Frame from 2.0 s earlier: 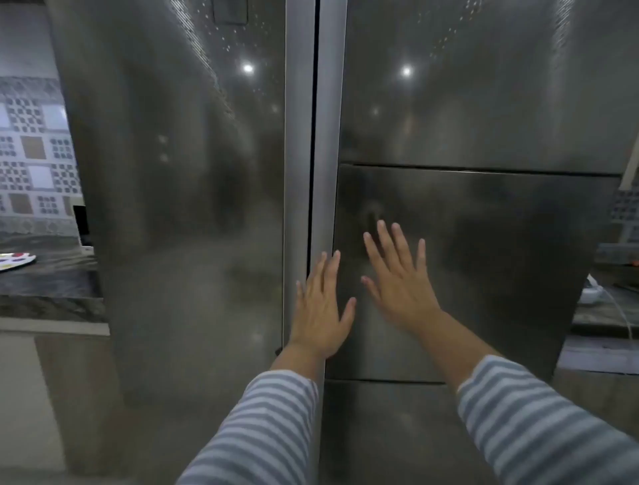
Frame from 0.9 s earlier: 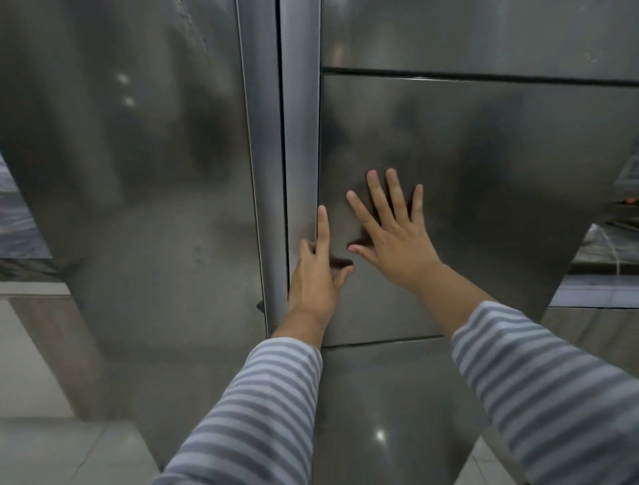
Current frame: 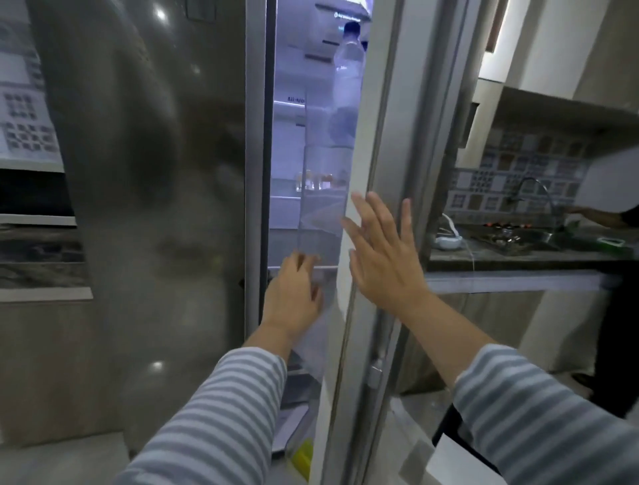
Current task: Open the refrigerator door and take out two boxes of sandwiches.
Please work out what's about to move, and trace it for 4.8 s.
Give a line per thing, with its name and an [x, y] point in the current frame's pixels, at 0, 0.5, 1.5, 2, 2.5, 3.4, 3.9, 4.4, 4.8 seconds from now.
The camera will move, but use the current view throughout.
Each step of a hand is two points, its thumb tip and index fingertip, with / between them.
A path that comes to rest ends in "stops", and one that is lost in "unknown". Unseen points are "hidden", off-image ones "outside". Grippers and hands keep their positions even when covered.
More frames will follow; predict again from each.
steel refrigerator door: [394, 200] [452, 212] [494, 245] [465, 273] stops
left hand: [319, 284]/[320, 258] [413, 310]/[392, 244] [531, 345]/[524, 279] [397, 352]/[392, 318] [316, 334]/[314, 328] [318, 206]/[316, 205] [312, 183]/[306, 172] [308, 186]/[301, 170] [310, 185]/[301, 169]
right hand: [357, 249]/[345, 214] [419, 290]/[422, 236] [559, 321]/[559, 267] [453, 339]/[432, 307] [339, 335]/[333, 323] [330, 209]/[328, 206] [320, 183]/[326, 175] [315, 187]/[325, 173] [323, 186]/[331, 171]

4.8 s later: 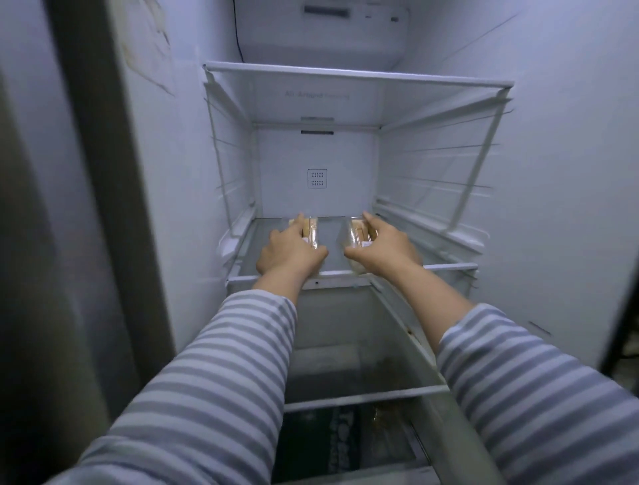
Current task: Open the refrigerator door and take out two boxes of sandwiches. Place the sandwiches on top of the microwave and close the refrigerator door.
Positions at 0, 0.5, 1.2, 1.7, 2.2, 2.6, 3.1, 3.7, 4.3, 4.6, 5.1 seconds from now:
clear plastic sandwich box: [305, 237] [298, 382] hidden hidden hidden hidden outside outside outside outside outside
clear plastic sandwich box: [359, 238] [391, 378] outside hidden hidden outside outside outside outside outside outside
left hand: [320, 245]/[299, 210] [332, 404]/[288, 338] unknown
right hand: [349, 246]/[364, 208] [369, 406]/[393, 324] outside unknown

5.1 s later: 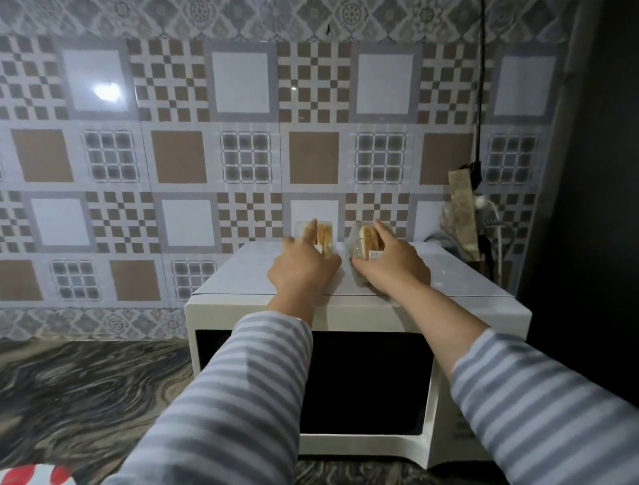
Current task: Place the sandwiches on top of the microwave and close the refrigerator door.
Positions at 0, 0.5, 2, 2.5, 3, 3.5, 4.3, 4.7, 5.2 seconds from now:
left hand: [333, 247]/[311, 217] [327, 257]/[313, 235] unknown
right hand: [352, 254]/[376, 216] [360, 263]/[375, 248] unknown

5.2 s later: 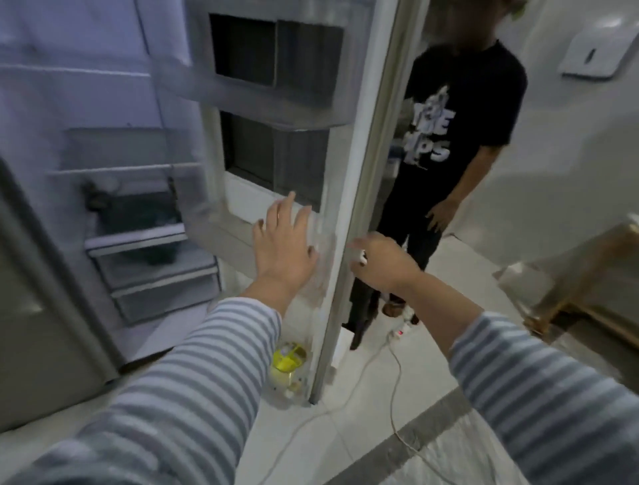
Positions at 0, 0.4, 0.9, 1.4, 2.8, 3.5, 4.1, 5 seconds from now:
steel refrigerator door: [295, 170] [316, 141] [307, 147] [251, 147] [83, 69] [109, 68] [104, 67] [105, 114]
left hand: [312, 245]/[304, 204] [306, 220]/[280, 149] [286, 225]/[263, 149] [202, 231]/[165, 154] [69, 205]/outside [63, 180]/[5, 106] [57, 151]/outside [37, 243]/[30, 227]
right hand: [352, 261]/[347, 244] [320, 200]/[311, 131] [308, 203]/[296, 133] [231, 208]/[192, 129] [63, 154]/[6, 91] [72, 150]/[24, 88] [68, 136]/[32, 83] [63, 223]/[54, 200]

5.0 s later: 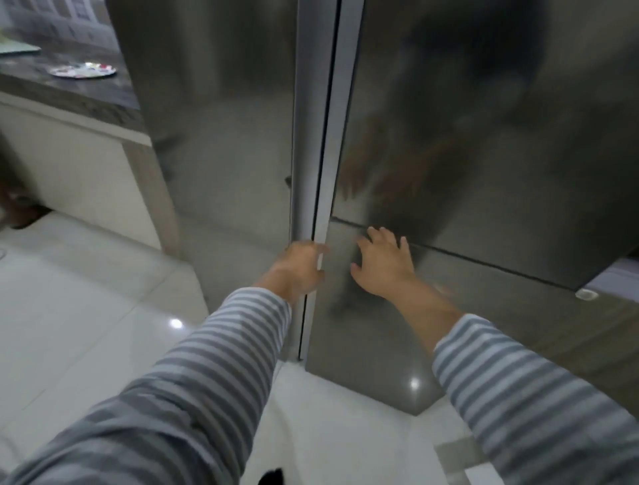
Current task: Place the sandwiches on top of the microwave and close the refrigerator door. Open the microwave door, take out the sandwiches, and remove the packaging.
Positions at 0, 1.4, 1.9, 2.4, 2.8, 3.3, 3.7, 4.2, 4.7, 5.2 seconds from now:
left hand: [322, 270]/[324, 246] [62, 232]/[60, 230] [53, 169]/[54, 168] [79, 116]/[86, 113] [130, 76]/[136, 73] [178, 48]/[184, 34] [202, 51]/[198, 23] [208, 56]/[195, 20] [207, 56]/[197, 20] [200, 63]/[187, 24]
right hand: [354, 263]/[358, 230] [81, 229]/[86, 224] [68, 170]/[75, 168] [93, 115]/[104, 115] [138, 75]/[148, 76] [190, 42]/[197, 26] [209, 52]/[204, 14] [216, 61]/[213, 21] [212, 60]/[212, 21] [211, 57]/[208, 17]

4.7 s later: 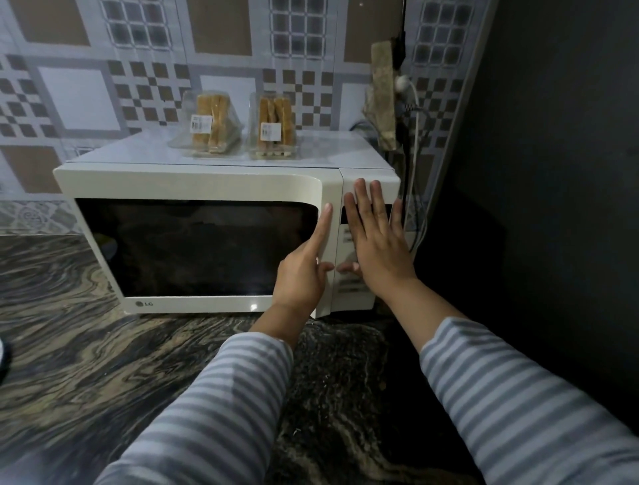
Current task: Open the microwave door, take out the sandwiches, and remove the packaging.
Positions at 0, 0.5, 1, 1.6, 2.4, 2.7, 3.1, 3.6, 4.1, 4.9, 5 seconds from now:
clear plastic sandwich box: [208, 124] [208, 124] [208, 124] [208, 124] [208, 124] [208, 124] [208, 124] [210, 120] [222, 124] [160, 202] [157, 251]
clear plastic sandwich box: [274, 127] [274, 127] [274, 127] [274, 127] [274, 127] [274, 127] [274, 127] [266, 121] [270, 129] [260, 199] [259, 244]
white microwave door with dark window: [205, 245] [207, 255] [211, 256] [208, 267] [91, 352] [54, 365] [5, 289] stops
left hand: [327, 265]/[329, 205] [336, 298]/[317, 226] [279, 213]/[251, 163] [266, 236]/[249, 187] outside outside [73, 218]/[106, 196] [202, 113]/[189, 78] [227, 121]/[205, 84] [152, 207]/[120, 157] [148, 262]/[115, 205]
right hand: [339, 268]/[352, 192] [338, 263]/[353, 189] [336, 223]/[336, 174] [307, 263]/[324, 195] unknown

